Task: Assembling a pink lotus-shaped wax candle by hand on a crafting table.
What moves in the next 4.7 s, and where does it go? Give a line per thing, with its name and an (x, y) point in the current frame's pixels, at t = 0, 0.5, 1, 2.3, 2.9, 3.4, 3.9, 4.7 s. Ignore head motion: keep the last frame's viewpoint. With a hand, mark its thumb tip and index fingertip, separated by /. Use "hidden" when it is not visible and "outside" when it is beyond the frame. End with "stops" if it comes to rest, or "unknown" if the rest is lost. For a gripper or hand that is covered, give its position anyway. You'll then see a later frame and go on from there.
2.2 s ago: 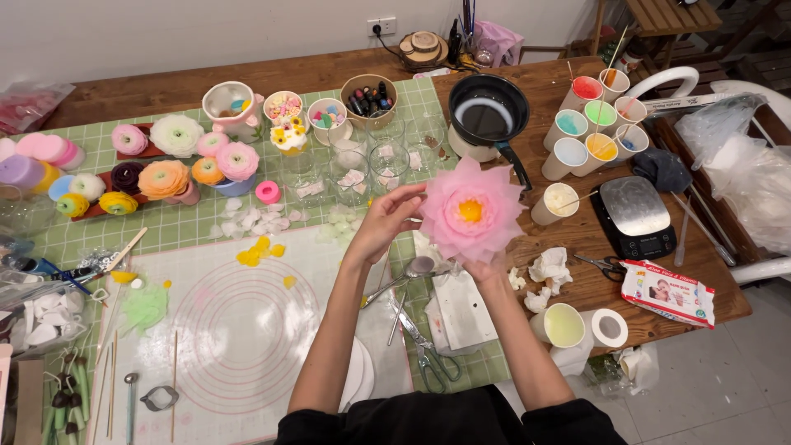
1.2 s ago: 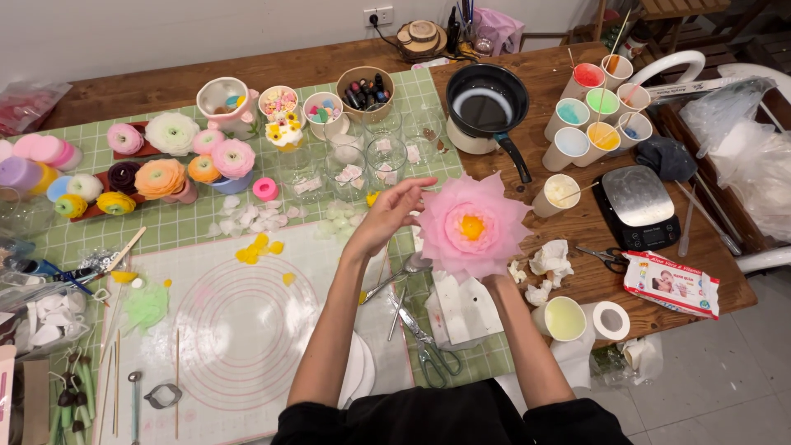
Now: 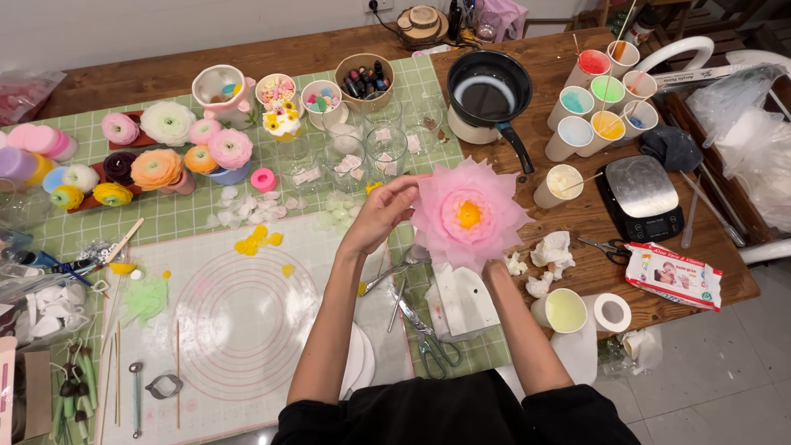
pink lotus-shaped wax candle: (468, 214) (463, 216) (465, 211) (473, 189) (468, 192) (468, 194) (468, 193) (483, 187)
left hand: (417, 194)/(429, 179) (413, 194)/(422, 176) (404, 190)/(417, 173) (446, 236)/(449, 234) (443, 239)/(451, 234) (437, 238)/(449, 243) (438, 235)/(452, 241) (476, 251)/(478, 245)
right hand: (535, 235)/(514, 220) (485, 209)/(468, 197) (482, 209)/(467, 197) (478, 211)/(466, 202) (456, 228)/(457, 220) (461, 228)/(462, 219) (465, 227)/(465, 218) (485, 220)/(469, 211)

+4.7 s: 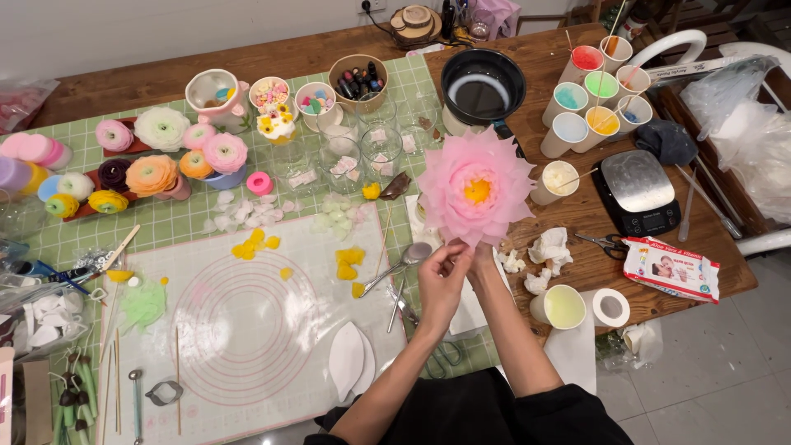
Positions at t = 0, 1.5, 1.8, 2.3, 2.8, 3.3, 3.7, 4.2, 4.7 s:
pink lotus-shaped wax candle: (476, 189) (470, 208) (457, 212) (455, 222) (450, 230) (454, 220) (458, 218) (456, 217) (446, 247)
left hand: (470, 256)/(471, 249) (420, 241)/(424, 233) (389, 198)/(389, 183) (401, 186)/(402, 172) (444, 203)/(443, 181) (432, 199)/(427, 191) (427, 186)/(431, 184) (424, 176)/(423, 170) (482, 232)/(482, 219)
right hand: (479, 223)/(463, 214) (481, 224)/(464, 199) (490, 212)/(459, 197) (478, 210)/(454, 206) (473, 214)/(446, 215) (478, 217)/(462, 210) (489, 213)/(467, 207) (488, 209)/(464, 205) (463, 226)/(445, 223)

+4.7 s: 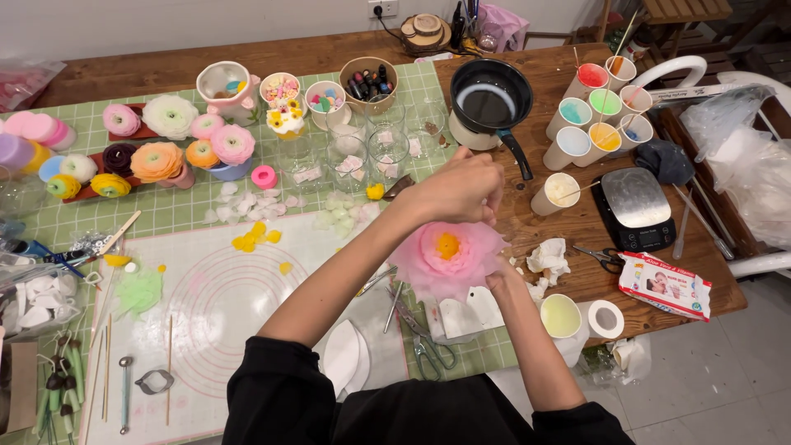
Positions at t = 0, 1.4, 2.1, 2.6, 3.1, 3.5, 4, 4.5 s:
pink lotus-shaped wax candle: (449, 250) (491, 189) (498, 193) (502, 198) (510, 197) (506, 200) (499, 206) (486, 208)
left hand: (488, 233)/(488, 220) (474, 214)/(476, 199) (513, 267)/(508, 237) (521, 274)/(516, 220) (502, 269)/(490, 227) (489, 267)/(483, 218) (472, 253)/(469, 211) (442, 230)/(447, 222)
right hand: (466, 229)/(448, 227) (480, 214)/(475, 192) (497, 207)/(466, 191) (514, 213)/(478, 189) (510, 211)/(495, 183) (506, 217)/(492, 191) (504, 224)/(496, 196) (499, 227)/(493, 195)

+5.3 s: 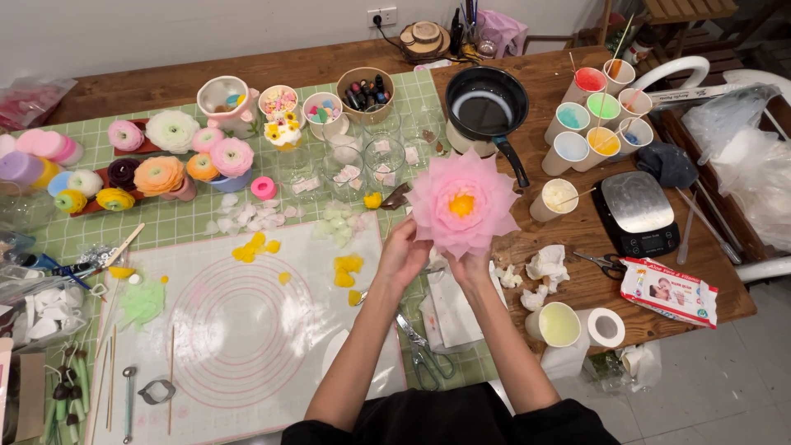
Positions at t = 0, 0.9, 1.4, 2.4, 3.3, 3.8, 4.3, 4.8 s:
pink lotus-shaped wax candle: (462, 205) (449, 167) outside (487, 80) (479, 112) (486, 121) (479, 123) (461, 137)
left hand: (416, 218)/(426, 205) (363, 144)/(422, 159) (445, 62)/(461, 56) (431, 142)/(420, 128) (415, 163)/(413, 160) (429, 171)/(400, 173) (422, 175)/(399, 161) (426, 182)/(395, 168)
right hand: (481, 216)/(463, 204) (441, 212)/(437, 188) (494, 73)/(470, 29) (454, 152)/(439, 123) (453, 182)/(439, 150) (484, 242)/(472, 218) (474, 231)/(462, 206) (438, 191)/(427, 166)

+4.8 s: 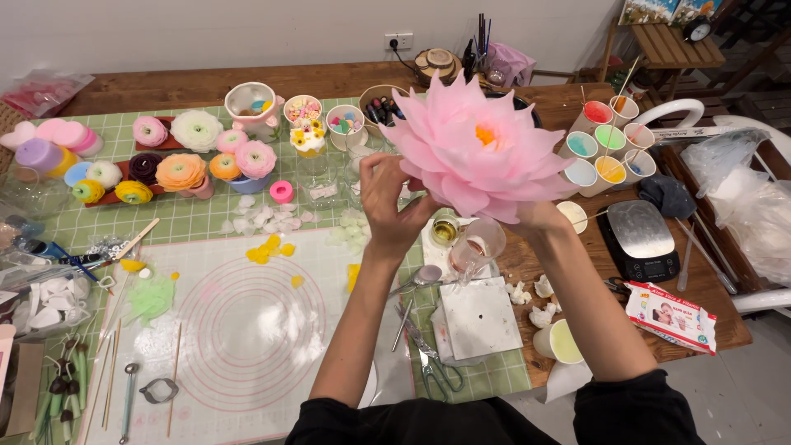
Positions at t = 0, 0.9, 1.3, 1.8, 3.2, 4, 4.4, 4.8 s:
pink lotus-shaped wax candle: (482, 146) (444, 125) (459, 105) (454, 97) (483, 109) (475, 108) (476, 108) (509, 107)
left hand: (450, 183)/(423, 168) (423, 177)/(414, 151) (458, 175)/(428, 123) (455, 167)/(424, 129) (460, 173)/(437, 151) (438, 161)/(425, 147) (431, 162)/(425, 144) (434, 176)/(437, 158)
right hand: (457, 196)/(446, 173) (454, 184)/(453, 128) (459, 156)/(454, 120) (457, 178)/(453, 127) (461, 170)/(456, 131) (456, 177)/(454, 131) (459, 174)/(454, 128) (480, 165)/(476, 134)

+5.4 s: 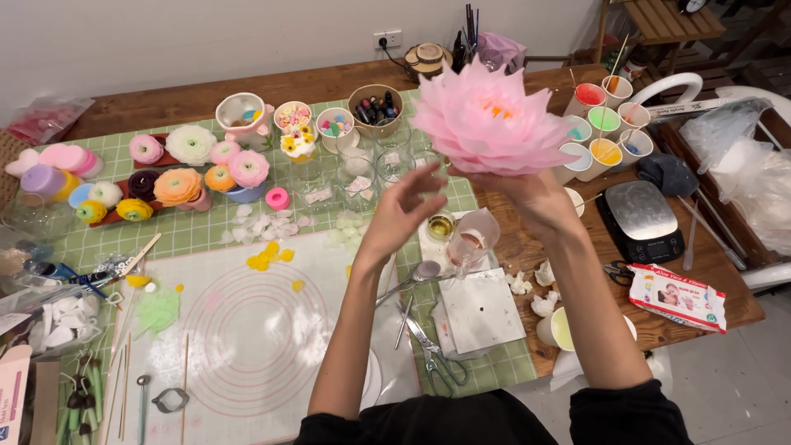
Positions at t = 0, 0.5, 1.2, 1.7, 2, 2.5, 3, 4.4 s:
pink lotus-shaped wax candle: (492, 119) (455, 130) (424, 163) (343, 243) (285, 280) (211, 321) (212, 320) (230, 307)
left hand: (438, 221)/(442, 189) (434, 177)/(440, 168) (403, 204)/(401, 196) (284, 272)/(281, 245) (185, 313)/(236, 286) (146, 346)/(199, 315) (155, 336)/(201, 320) (390, 265)/(402, 266)
right hand: (473, 174)/(469, 144) (458, 210)/(452, 176) (439, 222)/(433, 181) (361, 269)/(354, 228) (307, 306)/(299, 267) (255, 321)/(240, 300) (262, 310)/(245, 299) (416, 276)/(418, 263)

